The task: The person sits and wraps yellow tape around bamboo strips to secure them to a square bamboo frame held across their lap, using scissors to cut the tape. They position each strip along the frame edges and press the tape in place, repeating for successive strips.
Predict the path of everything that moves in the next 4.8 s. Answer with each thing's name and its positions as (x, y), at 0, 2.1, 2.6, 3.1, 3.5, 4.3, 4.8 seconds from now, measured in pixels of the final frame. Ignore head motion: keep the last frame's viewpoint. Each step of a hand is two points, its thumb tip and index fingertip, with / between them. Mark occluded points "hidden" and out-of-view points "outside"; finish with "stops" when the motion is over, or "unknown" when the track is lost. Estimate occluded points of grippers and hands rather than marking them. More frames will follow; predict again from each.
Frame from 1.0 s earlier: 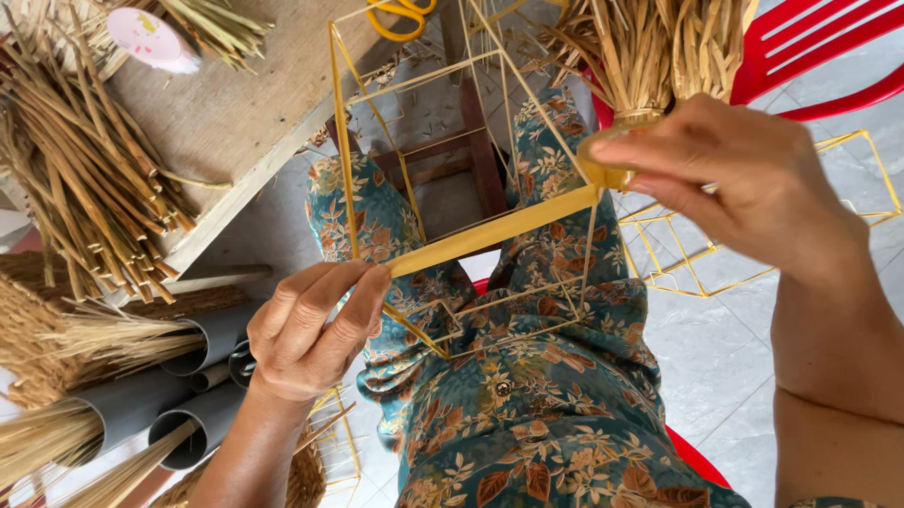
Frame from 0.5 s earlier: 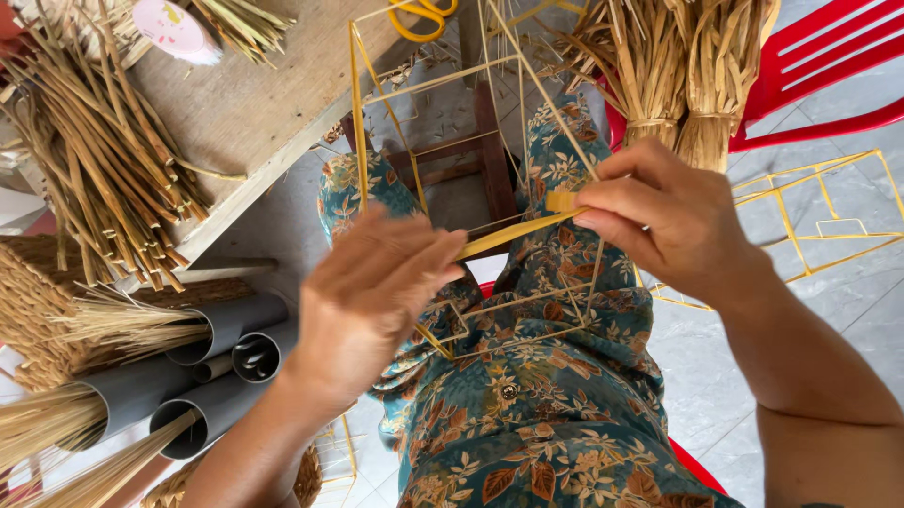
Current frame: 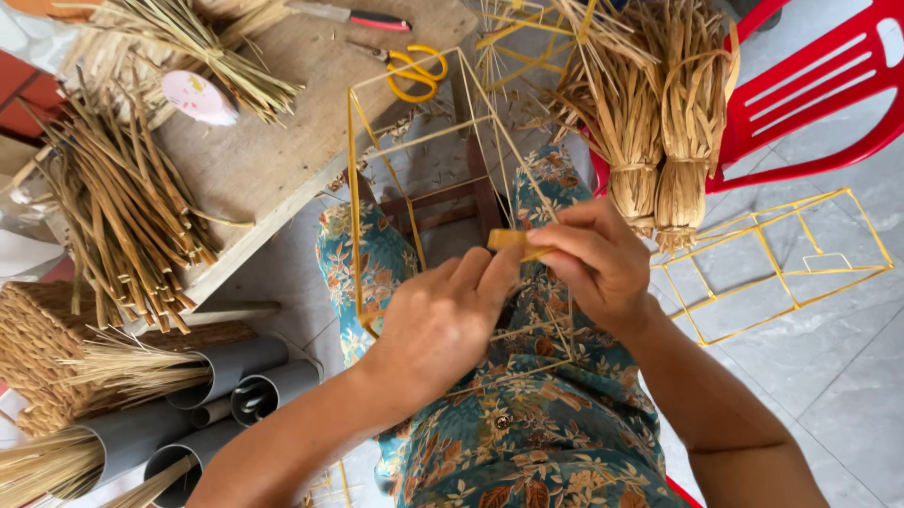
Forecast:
roll of yellow tape: (525, 243) (649, 178) (648, 175) (618, 183) (540, 209) (454, 249) (419, 300)
box-shaped stick frame partly wrapped in yellow tape: (459, 219) (527, 178) (527, 177) (506, 177) (442, 218) (426, 242) (445, 248)
right hand: (546, 247)/(543, 229) (714, 176)/(696, 170) (710, 176)/(698, 163) (659, 177)/(659, 166) (545, 205)/(531, 182) (477, 283)/(465, 262) (438, 322)/(429, 298)

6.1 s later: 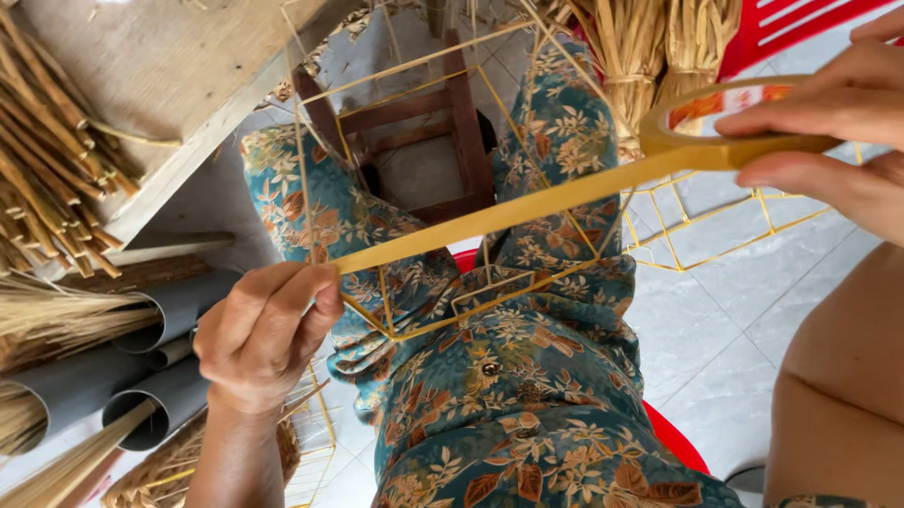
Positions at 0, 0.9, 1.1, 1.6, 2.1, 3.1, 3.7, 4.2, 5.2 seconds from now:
roll of yellow tape: (737, 123) (668, 140) (643, 147) (602, 143) (609, 177) (621, 232) (421, 219) (324, 222) (657, 225)
box-shaped stick frame partly wrapped in yellow tape: (463, 169) (462, 170) (461, 162) (456, 162) (467, 171) (436, 168) (468, 210) (468, 157) (443, 126)
left hand: (338, 267)/(323, 268) (342, 282)/(325, 275) (342, 279)/(331, 277) (403, 257)/(385, 239) (441, 243)/(409, 251) (597, 315)/(584, 305) (318, 269)/(310, 234) (254, 230)/(262, 215) (252, 245)/(242, 231)
right hand: (750, 185)/(739, 121) (658, 170)/(668, 130) (656, 161)/(658, 126) (499, 220)/(487, 195) (520, 235)/(506, 193) (614, 200)/(643, 175) (437, 178)/(469, 159) (351, 225)/(368, 193) (716, 306)/(672, 238)

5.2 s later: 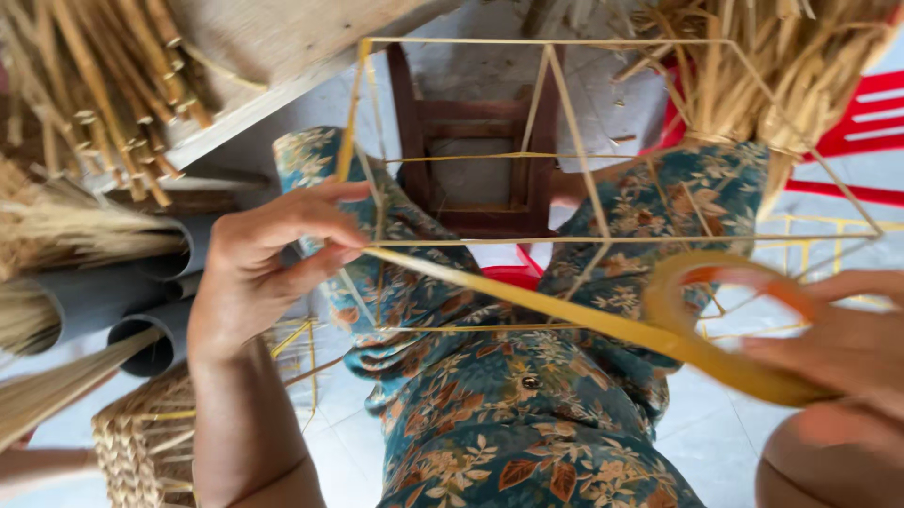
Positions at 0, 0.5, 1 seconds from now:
roll of yellow tape: (742, 327) outside (859, 235)
box-shaped stick frame partly wrapped in yellow tape: (586, 190) (550, 211) (576, 214)
left hand: (357, 252)/(356, 240) (314, 261)/(315, 243) (310, 244)/(313, 234)
right hand: (782, 425)/(756, 345) (866, 281)/outside (836, 242)/(859, 234)

